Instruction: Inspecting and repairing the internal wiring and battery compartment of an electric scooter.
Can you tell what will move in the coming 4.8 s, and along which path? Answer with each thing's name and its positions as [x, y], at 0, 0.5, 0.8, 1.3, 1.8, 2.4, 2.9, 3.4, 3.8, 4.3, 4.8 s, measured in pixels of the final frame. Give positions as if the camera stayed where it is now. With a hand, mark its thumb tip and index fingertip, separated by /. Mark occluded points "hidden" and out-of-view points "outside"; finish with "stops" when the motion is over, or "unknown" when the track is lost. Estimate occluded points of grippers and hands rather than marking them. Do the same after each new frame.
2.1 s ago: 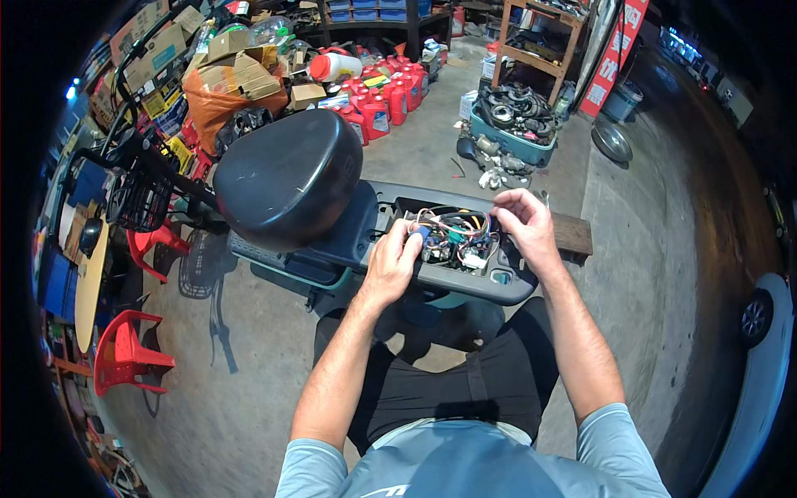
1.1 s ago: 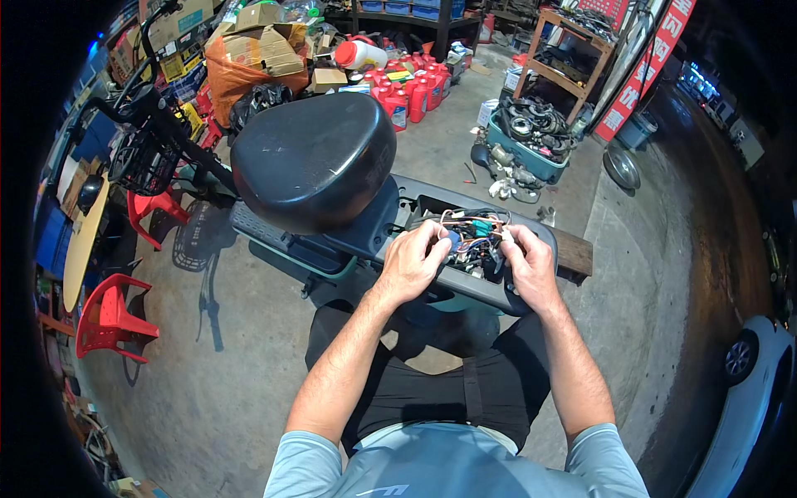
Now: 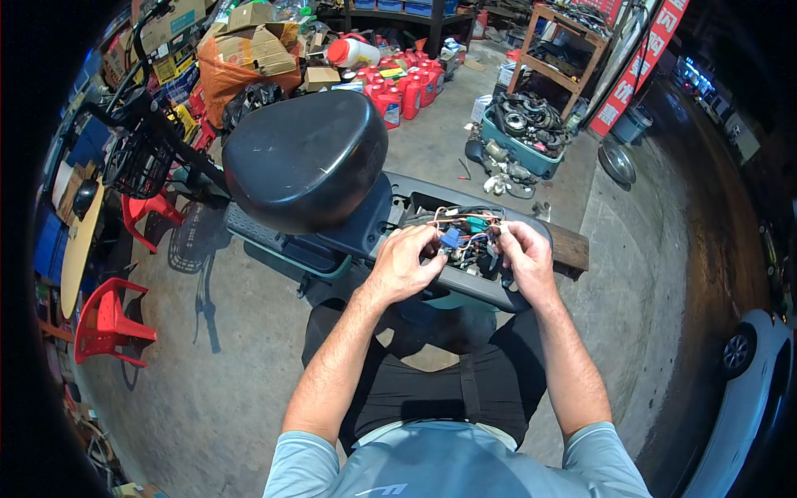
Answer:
bundle of multicolored wires with connectors: [468, 237] [467, 237] [467, 238] [468, 242] [468, 238] [465, 234] [464, 235] [464, 236] [464, 242] [452, 234] [452, 234]
left hand: [443, 261]/[436, 242] [441, 250]/[441, 239] [440, 247]/[447, 237] [438, 248]/[439, 249] [444, 252]/[438, 256] [452, 253]/[445, 255] [444, 246]/[442, 247] [442, 243]/[441, 240] [434, 238]/[436, 234] [266, 198]/[255, 165] [283, 165]/[297, 146]
right hand: [502, 230]/[494, 231] [498, 235]/[499, 234] [499, 235]/[501, 231] [505, 235]/[508, 228] [445, 275]/[458, 259] [454, 265]/[465, 258] [460, 269]/[471, 262] [462, 273]/[465, 260] [536, 257]/[546, 235] [539, 245]/[541, 234] [539, 236]/[538, 228]

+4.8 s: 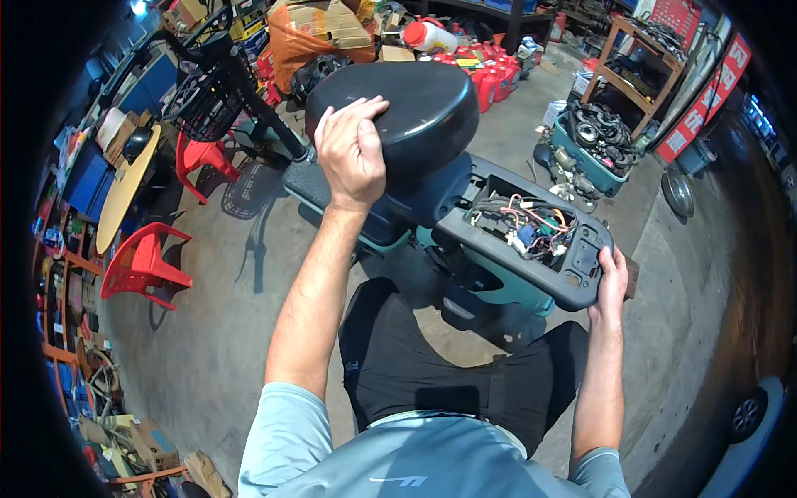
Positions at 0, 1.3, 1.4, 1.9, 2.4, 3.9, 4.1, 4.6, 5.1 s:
left hand: [367, 121]/[383, 106] [363, 120]/[377, 106] [360, 121]/[375, 105] [352, 131]/[368, 110] [489, 232]/[491, 219] [513, 223]/[511, 230] [513, 223]/[509, 227] [515, 227]/[509, 227] [510, 228]/[504, 233]
right hand: [606, 247]/[605, 240] [598, 241]/[599, 234] [598, 242]/[599, 235] [596, 246]/[600, 237] [595, 245]/[601, 239] [523, 260]/[531, 263] stops

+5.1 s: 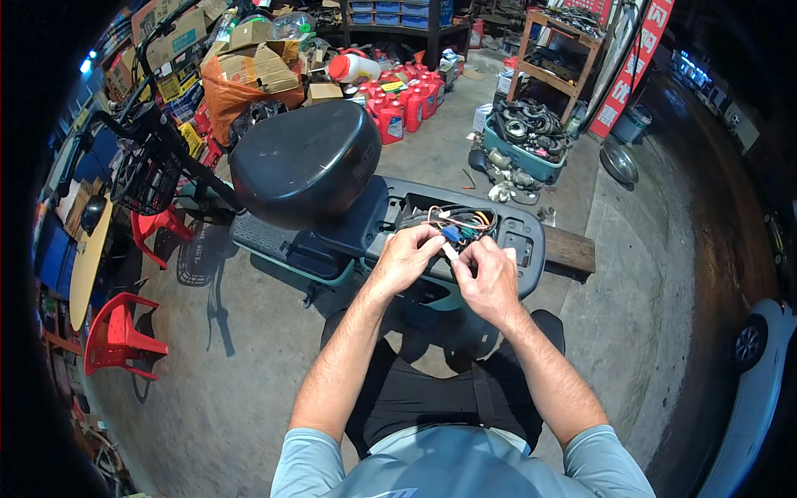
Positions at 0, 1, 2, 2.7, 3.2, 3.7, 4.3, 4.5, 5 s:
left hand: [440, 240]/[438, 246] [443, 245]/[438, 250] [420, 250]/[427, 245] [411, 233]/[428, 206] [427, 228]/[430, 209] [428, 216]/[424, 209] [417, 228]/[420, 227] [415, 230]/[419, 231] [417, 226]/[419, 223]
right hand: [456, 265]/[466, 266] [456, 266]/[464, 263] [472, 268]/[474, 261] [493, 255]/[499, 233] [494, 255]/[500, 232] [490, 253]/[498, 228] [461, 249]/[467, 212] [477, 264]/[475, 232] [488, 272]/[477, 255]

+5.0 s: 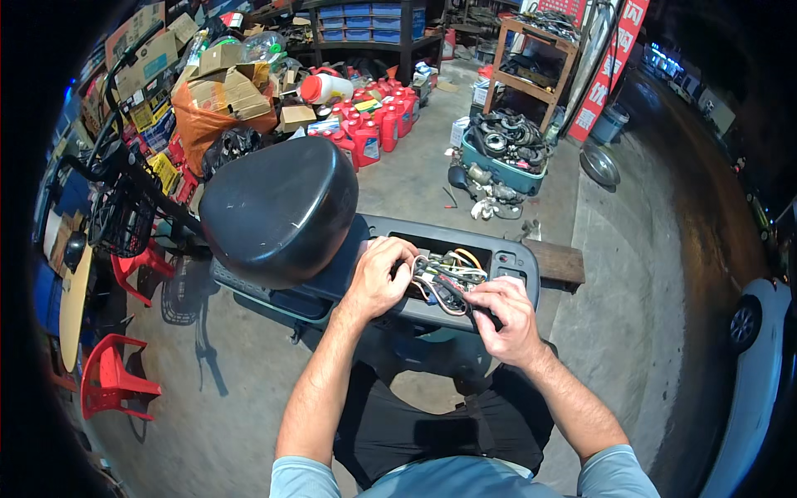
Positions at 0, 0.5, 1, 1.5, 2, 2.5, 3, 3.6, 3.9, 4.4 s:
bundle of multicolored wires with connectors: [445, 279] [450, 279] [452, 282] [448, 282] [448, 280] [455, 280] [462, 281] [463, 283] [458, 281] [443, 281]
left hand: [404, 269]/[406, 266] [415, 276]/[423, 261] [417, 275]/[418, 267] [414, 274]/[417, 265] [414, 275]/[433, 257] [424, 272]/[437, 256] [432, 302]/[441, 282] [432, 303]/[431, 294] [432, 302]/[431, 294] [402, 275]/[413, 249]
right hand: [483, 313]/[471, 299] [506, 291]/[503, 274] [491, 292]/[489, 275] [478, 281]/[482, 275] [474, 249]/[478, 246] [491, 256]/[486, 251] [491, 257]/[485, 251] [486, 263]/[480, 259] [477, 268]/[470, 267] [471, 285]/[467, 277]

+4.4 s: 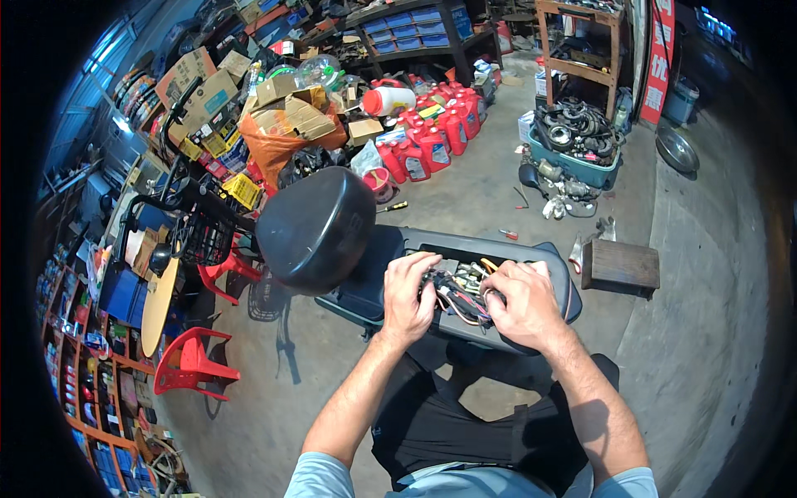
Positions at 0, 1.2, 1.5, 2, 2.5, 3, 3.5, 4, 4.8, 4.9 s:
bundle of multicolored wires with connectors: [461, 294] [464, 296] [465, 297] [474, 293] [474, 292] [475, 293] [477, 290] [492, 297] [483, 294] [482, 294]
left hand: [430, 286]/[438, 262] [426, 291]/[433, 283] [425, 291]/[433, 282] [427, 288]/[434, 281] [428, 287]/[435, 279] [431, 285]/[437, 279] [435, 282]/[440, 272] [489, 284]/[489, 275] [472, 291]/[466, 279] [470, 290]/[464, 278]
right hand: [493, 297]/[491, 289] [496, 294]/[487, 284] [501, 292]/[489, 277] [529, 274]/[518, 259] [532, 271]/[521, 257] [530, 271]/[521, 258] [529, 268]/[520, 257] [532, 269]/[520, 255] [525, 274]/[512, 267] [519, 278]/[506, 273]

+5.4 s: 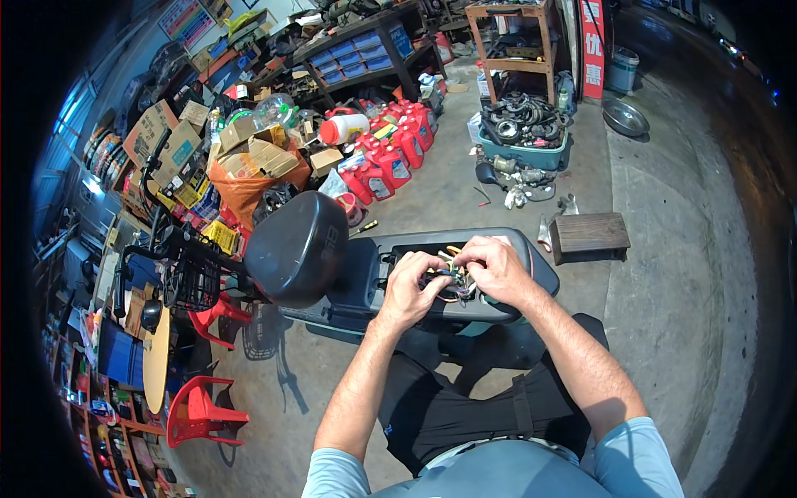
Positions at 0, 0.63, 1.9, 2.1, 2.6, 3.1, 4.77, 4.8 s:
left hand: [444, 278]/[438, 268] [434, 264]/[432, 262] [445, 270]/[443, 265] [448, 275]/[443, 264] [441, 275]/[439, 271] [447, 282]/[444, 265] [411, 281]/[411, 271] [411, 281]/[410, 271]
right hand: [472, 265]/[461, 262] [475, 262]/[467, 260] [468, 258]/[464, 256] [464, 263]/[457, 257] [463, 267]/[458, 260] [463, 271]/[462, 265] [458, 260]/[471, 258] [456, 261]/[469, 255]

